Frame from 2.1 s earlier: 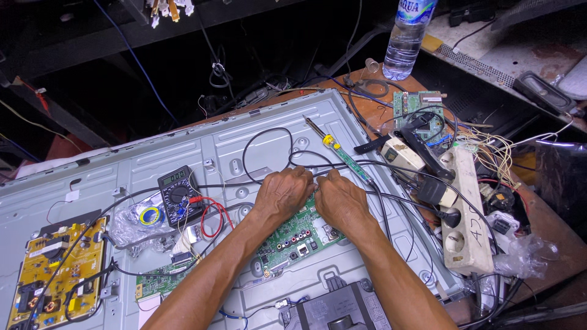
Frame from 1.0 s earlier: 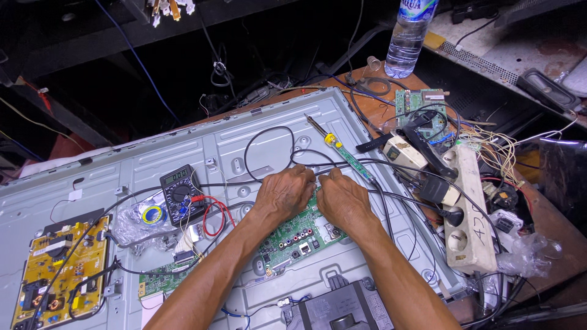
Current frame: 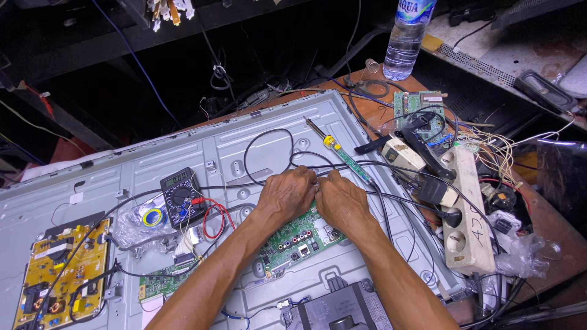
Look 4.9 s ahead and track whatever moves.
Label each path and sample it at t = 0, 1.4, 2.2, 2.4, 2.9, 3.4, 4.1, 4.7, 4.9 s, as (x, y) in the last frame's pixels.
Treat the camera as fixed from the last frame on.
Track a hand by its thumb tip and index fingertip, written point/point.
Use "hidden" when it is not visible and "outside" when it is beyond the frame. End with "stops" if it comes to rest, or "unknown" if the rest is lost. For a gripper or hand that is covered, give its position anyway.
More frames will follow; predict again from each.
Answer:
left hand: (311, 189)/(309, 189) (311, 187)/(306, 186) (312, 186)/(307, 188) (314, 188)/(308, 188) (313, 190)/(307, 188) (311, 190)/(306, 190) (313, 187)/(309, 184) (312, 183)/(305, 185) (281, 191)/(273, 191)

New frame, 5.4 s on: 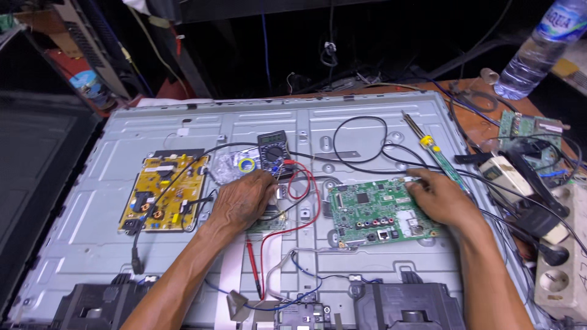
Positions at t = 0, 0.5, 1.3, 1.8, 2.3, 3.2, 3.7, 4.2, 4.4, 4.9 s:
green TV main circuit board: (381, 212) (373, 193) (364, 197) (368, 212) (363, 207) (296, 236) (285, 241) (282, 236) stops
left hand: (275, 187)/(269, 189) (241, 185)/(234, 189) (288, 197)/(286, 187) (318, 188)/(319, 179) (321, 178)/(322, 174) (285, 178)/(285, 166) (291, 190)/(287, 177) (289, 183)/(287, 175) (290, 182)/(290, 175) (290, 185)/(285, 171)
right hand: (411, 185)/(406, 173) (411, 157)/(409, 131) (412, 157)/(405, 133) (407, 175)/(400, 150) (361, 179)/(380, 150) (302, 173)/(302, 177) (301, 176)/(301, 178) (299, 170)/(300, 176) (302, 168)/(303, 172) (302, 168)/(304, 171)

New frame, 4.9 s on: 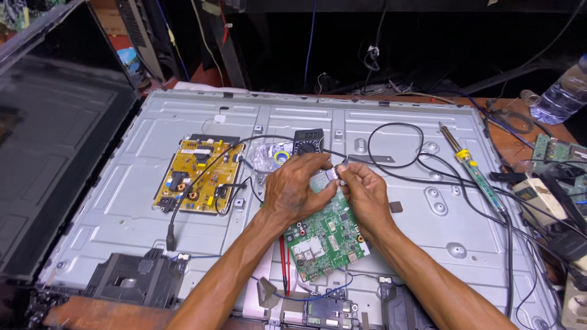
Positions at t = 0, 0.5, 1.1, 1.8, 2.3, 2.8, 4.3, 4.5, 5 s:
green TV main circuit board: (321, 227) (323, 230) (324, 225) (310, 193) (313, 173) (323, 167) (319, 170) stops
left hand: (335, 181)/(331, 167) (335, 179)/(332, 170) (331, 173)/(325, 169) (276, 150)/(262, 152) (265, 148)/(258, 147) (276, 166)/(274, 149) (292, 173)/(273, 155) (291, 173)/(270, 155) (287, 170)/(271, 154)
right hand: (342, 166)/(343, 170) (338, 170)/(336, 174) (347, 165)/(343, 167) (402, 149)/(356, 161) (345, 174)/(339, 179) (361, 166)/(373, 161) (344, 176)/(352, 159) (342, 178)/(346, 160) (341, 179)/(346, 161)

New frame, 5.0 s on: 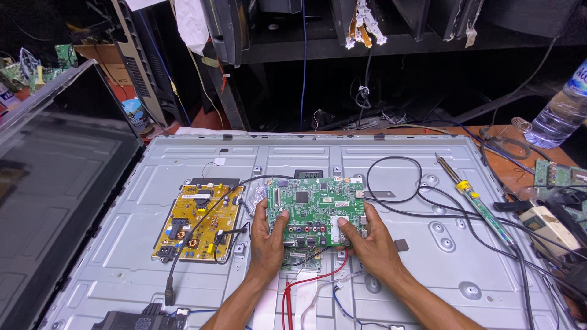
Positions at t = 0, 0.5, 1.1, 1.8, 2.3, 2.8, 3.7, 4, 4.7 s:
green TV main circuit board: (316, 212) (317, 212) (316, 207) (310, 204) stops
left hand: (285, 213)/(269, 196) (284, 214)/(269, 196) (277, 216)/(264, 198) (271, 214)/(258, 196) (269, 213)/(255, 196) (270, 214)/(259, 197) (270, 216)/(256, 194) stops
right hand: (340, 220)/(344, 200) (342, 218)/(346, 199) (345, 219)/(357, 194) (357, 221)/(361, 189) (347, 226)/(355, 189) (346, 225)/(356, 188) (361, 220)/(358, 189) stops

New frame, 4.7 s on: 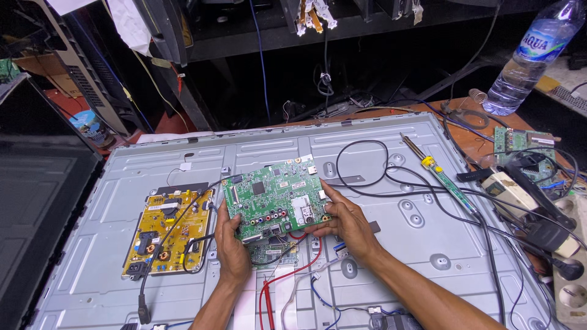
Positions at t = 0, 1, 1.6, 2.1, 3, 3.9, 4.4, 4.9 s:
green TV main circuit board: (275, 198) (279, 203) (284, 203) (284, 203) (283, 200) (283, 201) (283, 188) (248, 216)
left hand: (234, 221)/(224, 202) (241, 223)/(225, 200) (261, 236)/(224, 197) (268, 240)/(227, 197) (268, 228)/(226, 193) (268, 229)/(225, 195) (265, 227)/(246, 197) (284, 283)/(288, 243)
right hand: (328, 206)/(320, 179) (315, 204)/(323, 213) (324, 200)/(320, 197) (328, 196)/(324, 204) (327, 197)/(317, 196) (326, 198)/(318, 202) (322, 218)/(317, 201) (279, 277)/(267, 258)

